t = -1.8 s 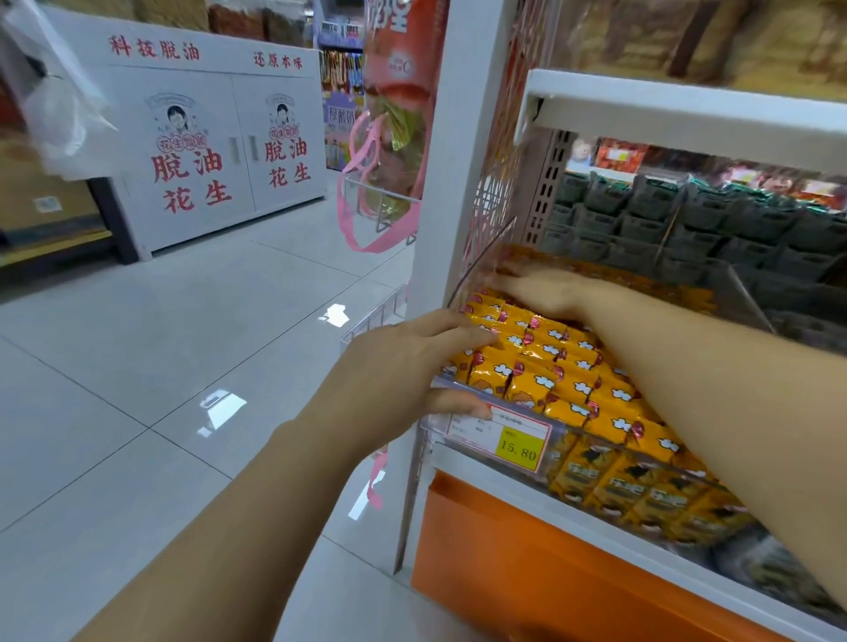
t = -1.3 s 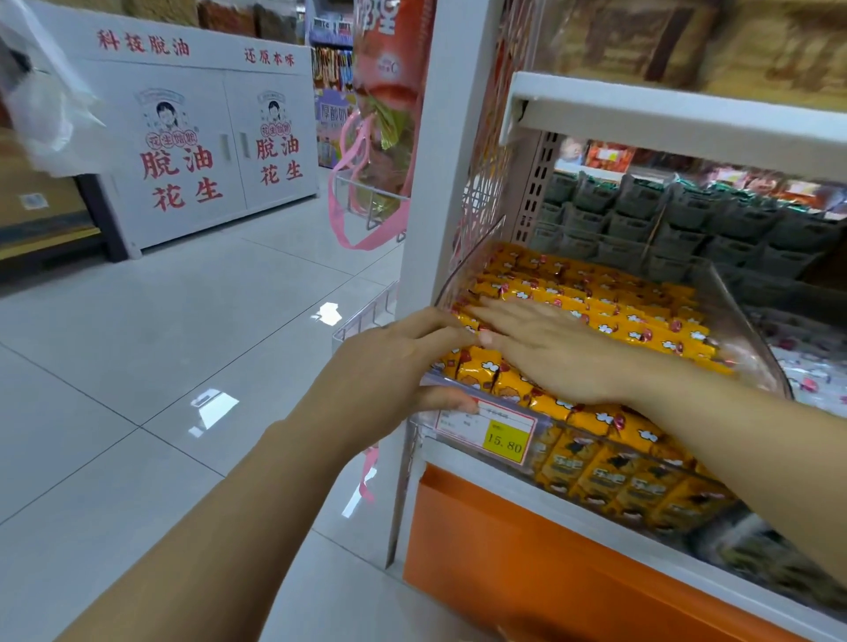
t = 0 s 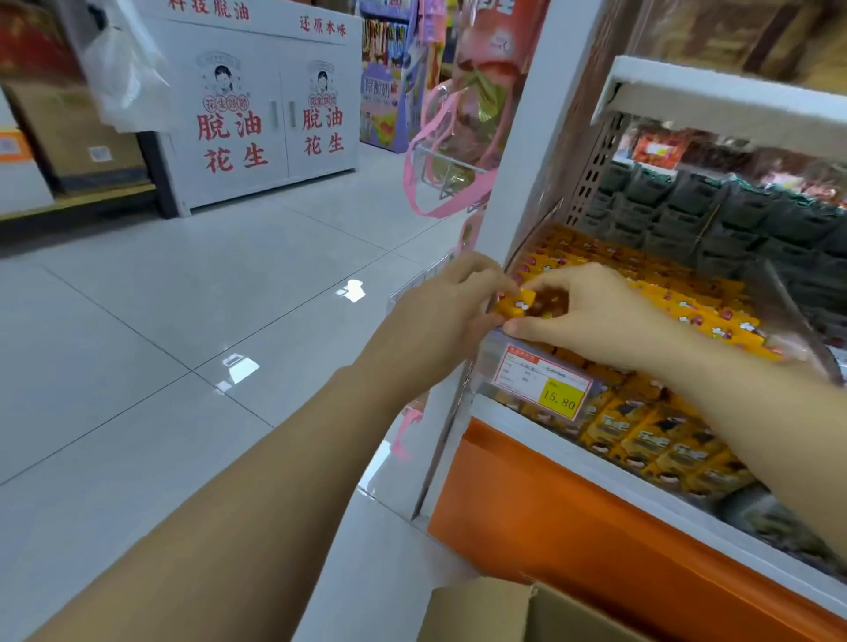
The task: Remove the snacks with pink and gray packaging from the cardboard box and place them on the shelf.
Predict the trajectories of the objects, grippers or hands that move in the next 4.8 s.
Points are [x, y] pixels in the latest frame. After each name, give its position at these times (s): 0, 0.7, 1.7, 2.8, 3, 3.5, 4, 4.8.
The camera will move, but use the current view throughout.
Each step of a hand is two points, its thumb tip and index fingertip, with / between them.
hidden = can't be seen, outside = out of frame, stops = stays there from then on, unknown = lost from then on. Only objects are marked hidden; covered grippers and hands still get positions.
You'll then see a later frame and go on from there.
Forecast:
left hand: [502, 314]/[515, 290] [485, 316]/[505, 309] [580, 331]/[560, 329] outside outside outside outside outside
right hand: [495, 318]/[505, 305] [504, 316]/[504, 318] [588, 351]/[569, 319] outside outside outside outside outside

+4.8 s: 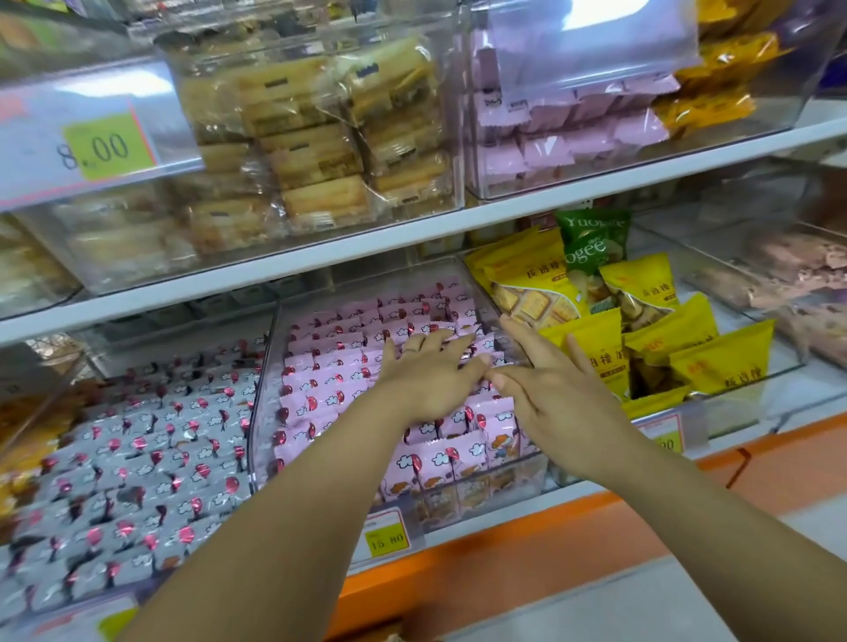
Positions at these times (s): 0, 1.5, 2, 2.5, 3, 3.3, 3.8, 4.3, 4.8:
left hand: [483, 351]/[470, 329] [516, 446]/[496, 395] [495, 487]/[480, 436] [503, 489]/[502, 411] [365, 468]/[382, 421] [368, 476]/[392, 431] [319, 495]/[336, 434] [324, 504]/[334, 443] [320, 496]/[333, 447]
right hand: [496, 373]/[475, 378] [521, 425]/[502, 406] [562, 460]/[532, 440] [561, 498]/[541, 445] [418, 456]/[425, 398] [430, 466]/[424, 410] [353, 490]/[333, 434] [342, 499]/[342, 444] [341, 469]/[338, 437]

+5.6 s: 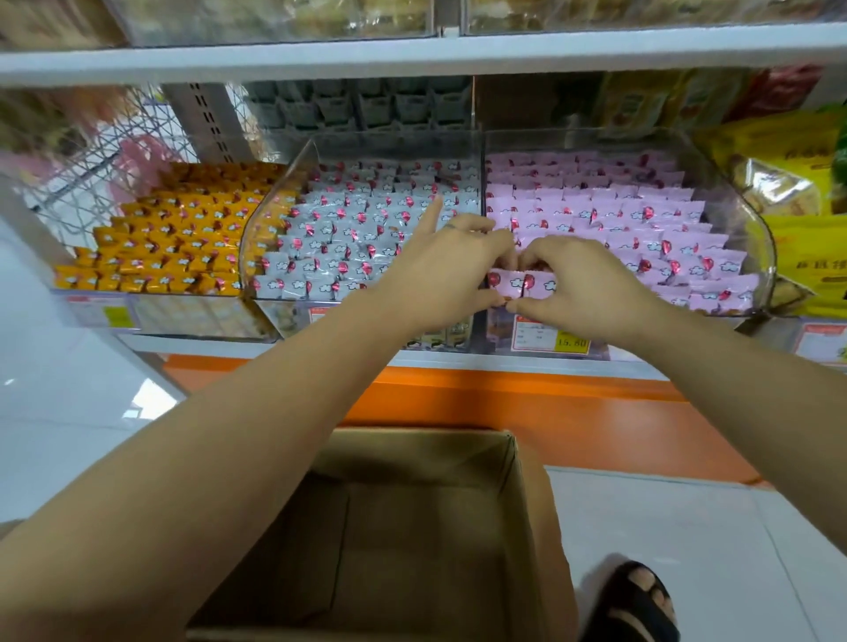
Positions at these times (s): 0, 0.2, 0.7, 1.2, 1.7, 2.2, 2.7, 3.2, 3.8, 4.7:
left hand: [503, 291]/[506, 260] [499, 288]/[499, 280] [502, 311]/[537, 263] [556, 298]/[572, 245] [587, 294]/[584, 259] [606, 276]/[608, 242] [604, 251]/[604, 212] [607, 244]/[596, 207] [584, 189]/[566, 168] [598, 241]/[594, 197]
right hand: [501, 297]/[510, 261] [501, 299]/[509, 270] [552, 334]/[543, 289] [602, 277]/[585, 247] [618, 281]/[595, 252] [631, 281]/[623, 251] [635, 248]/[624, 215] [639, 210]/[623, 198] [591, 195]/[592, 167] [623, 243]/[622, 198]

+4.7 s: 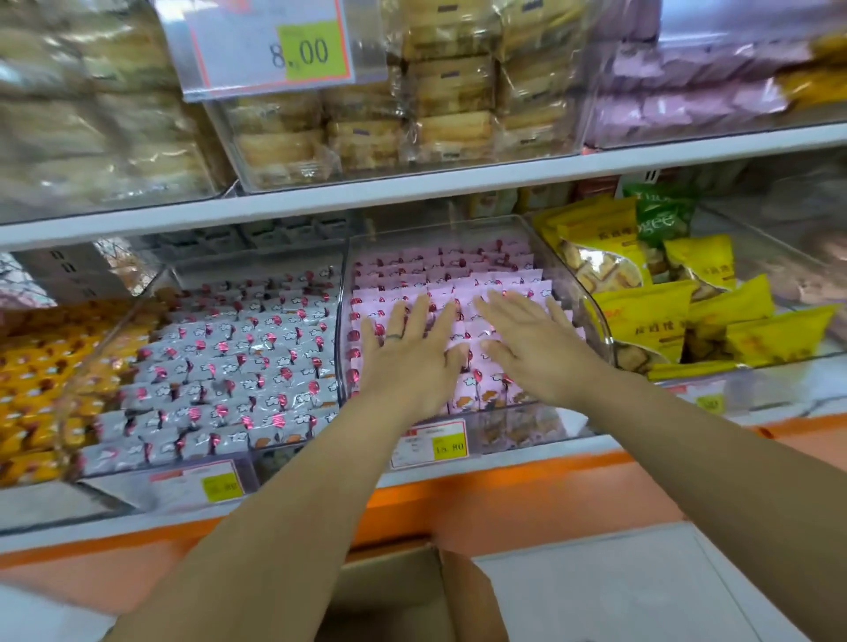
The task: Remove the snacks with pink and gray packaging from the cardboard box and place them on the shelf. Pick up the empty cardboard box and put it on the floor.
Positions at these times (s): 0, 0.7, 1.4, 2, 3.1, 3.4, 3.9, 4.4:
open brown cardboard box: [404, 602] [404, 602] [404, 602] [404, 602] [404, 602] [404, 602] [404, 602] outside
left hand: [460, 338]/[451, 294] [487, 418]/[493, 369] [510, 432]/[500, 366] [549, 428]/[536, 357] [485, 413]/[485, 360] [417, 403]/[415, 351] [374, 433]/[387, 394] outside
right hand: [482, 337]/[475, 292] [516, 401]/[484, 367] [533, 424]/[512, 358] [598, 406]/[545, 351] [519, 420]/[506, 358] [479, 364]/[483, 320] [442, 474]/[430, 435] outside

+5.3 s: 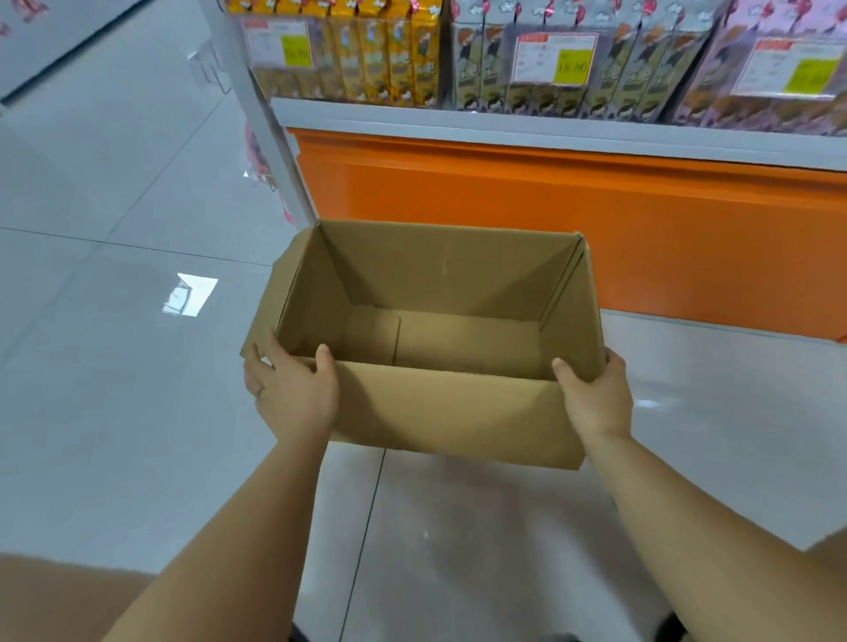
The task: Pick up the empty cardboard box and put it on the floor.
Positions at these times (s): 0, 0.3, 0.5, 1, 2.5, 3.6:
open brown cardboard box: [437, 342] [440, 336] [438, 328] [347, 299] outside outside
left hand: [319, 346]/[267, 331] [314, 339]/[268, 328] [312, 316]/[268, 305] [27, 203]/outside unknown
right hand: [558, 356]/[597, 346] [565, 349]/[591, 332] [552, 319]/[590, 305] [454, 100]/[503, 105] unknown

